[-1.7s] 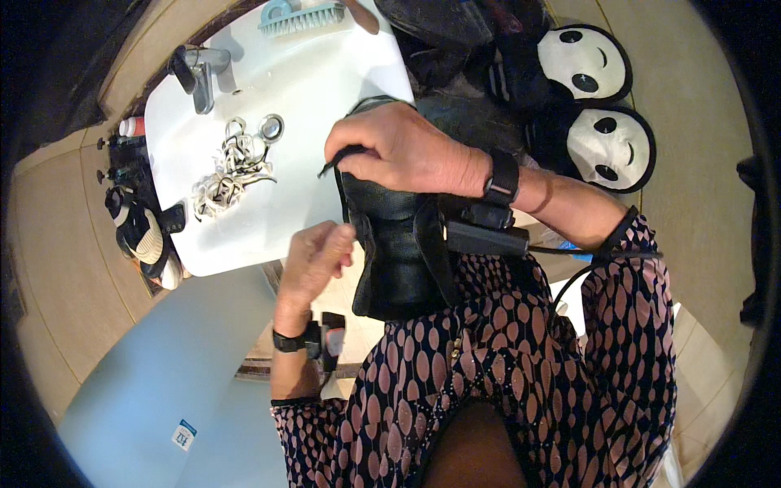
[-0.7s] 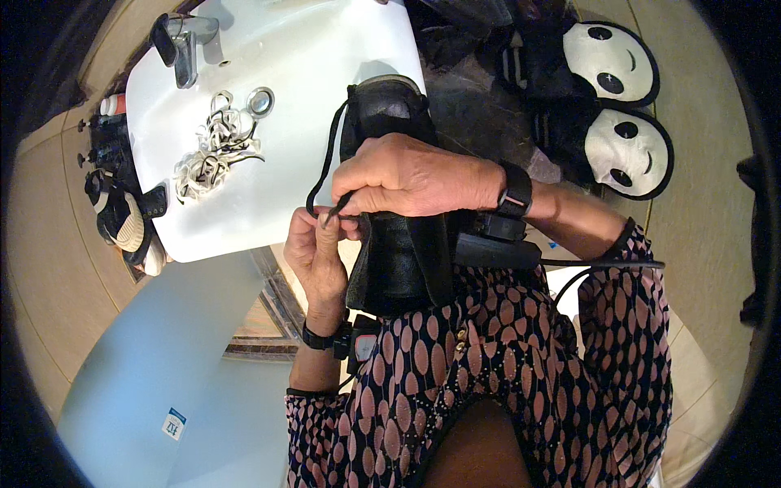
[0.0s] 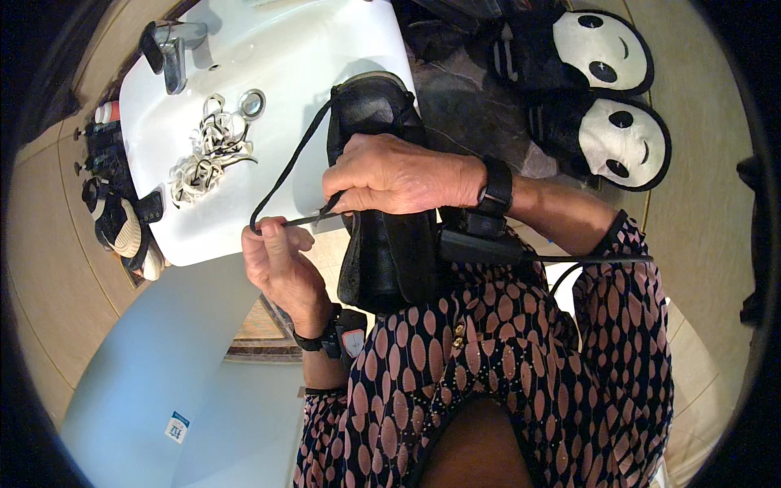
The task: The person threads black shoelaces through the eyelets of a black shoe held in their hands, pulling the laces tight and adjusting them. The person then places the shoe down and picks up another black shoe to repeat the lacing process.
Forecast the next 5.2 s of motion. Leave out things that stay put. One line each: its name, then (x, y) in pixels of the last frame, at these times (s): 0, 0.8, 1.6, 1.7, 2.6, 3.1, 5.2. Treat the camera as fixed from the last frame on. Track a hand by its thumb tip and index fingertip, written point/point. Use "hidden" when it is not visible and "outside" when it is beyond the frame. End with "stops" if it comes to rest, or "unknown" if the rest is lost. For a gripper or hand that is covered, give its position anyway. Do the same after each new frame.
black leather shoe: (384, 195) (385, 192) (397, 202) (400, 208) (400, 197) (406, 188) (403, 196)
black shoelace: (266, 201) (339, 195) (334, 203) (348, 204) (412, 322) hidden (370, 243)
left hand: (265, 220)/(278, 225) (375, 238)/(360, 218) (350, 229)/(351, 226) (363, 227)/(358, 217) (384, 211)/(374, 209) (390, 193)/(387, 192) (312, 211)/(309, 216)
right hand: (336, 213)/(343, 202) (381, 203)/(369, 193) (396, 206)/(383, 197) (403, 167)/(376, 164) unknown

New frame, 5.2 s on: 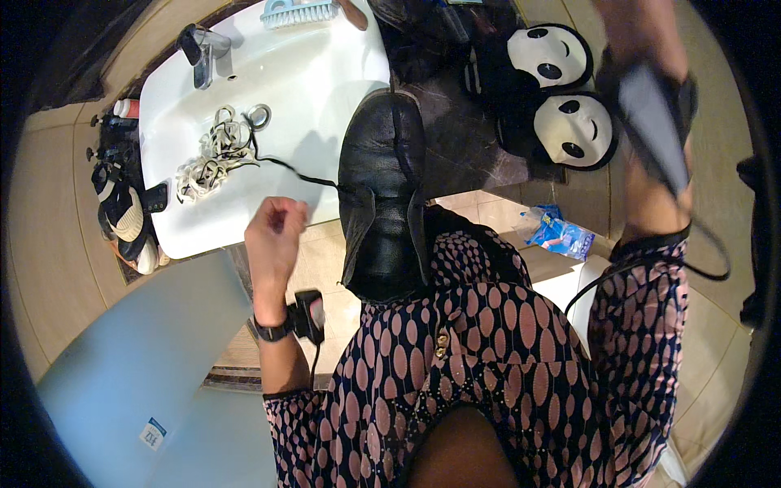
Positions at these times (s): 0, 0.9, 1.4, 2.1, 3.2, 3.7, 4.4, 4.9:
black shoelace: (336, 185) (324, 163) (322, 158) (321, 157) (324, 160) (325, 167) (295, 269) (328, 186)
left hand: (300, 204)/(298, 211) (328, 229)/(339, 223) (321, 225)/(336, 218) (326, 228)/(341, 222) (330, 224)/(337, 225) (294, 237)/(310, 236) (185, 322)/(190, 326) (245, 228)/(256, 227)

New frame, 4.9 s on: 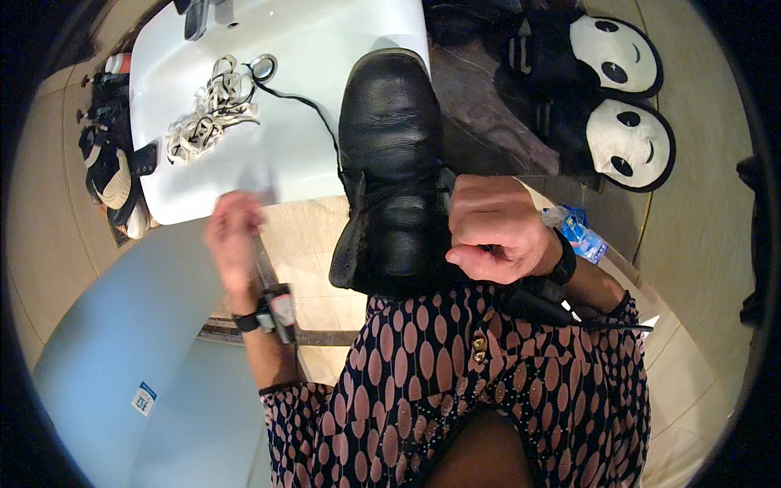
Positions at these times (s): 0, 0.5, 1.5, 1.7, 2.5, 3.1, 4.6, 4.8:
black shoelace: (336, 152) (324, 154) (244, 192) (247, 174) (341, 183) (334, 184) (328, 183) (325, 189)
left hand: (237, 198)/(250, 196) (318, 159)/(326, 168) (91, 227)/(92, 211) (89, 209)/(104, 174) (428, 228)/(428, 214) (429, 205)/(422, 200) (419, 198)/(412, 188) (415, 200)/(408, 190)
right hand: (448, 255)/(483, 246) (476, 228)/(467, 211) (453, 248)/(455, 218) (450, 246)/(448, 213) (464, 209)/(461, 195) (461, 201)/(458, 181) (440, 202)/(439, 191) (446, 205)/(466, 198)

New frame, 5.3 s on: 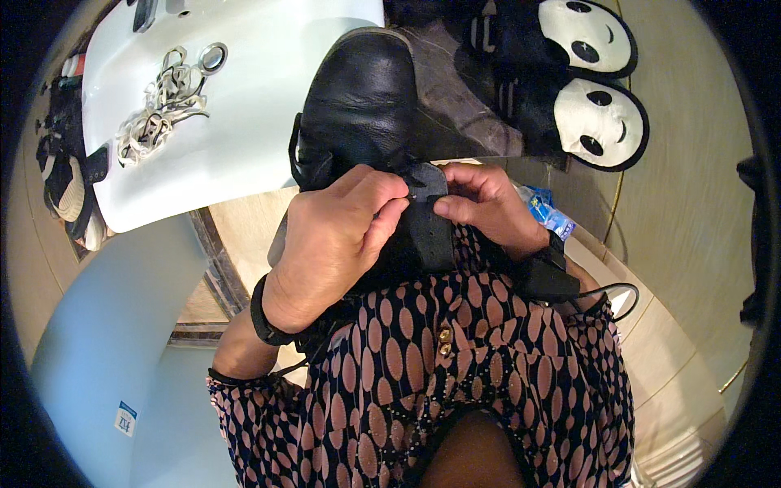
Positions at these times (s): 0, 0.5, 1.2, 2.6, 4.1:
left hand: (403, 201)/(400, 190) (412, 201)/(409, 192) (414, 207)/(405, 204) (413, 214)/(405, 202) (410, 217)/(407, 203)

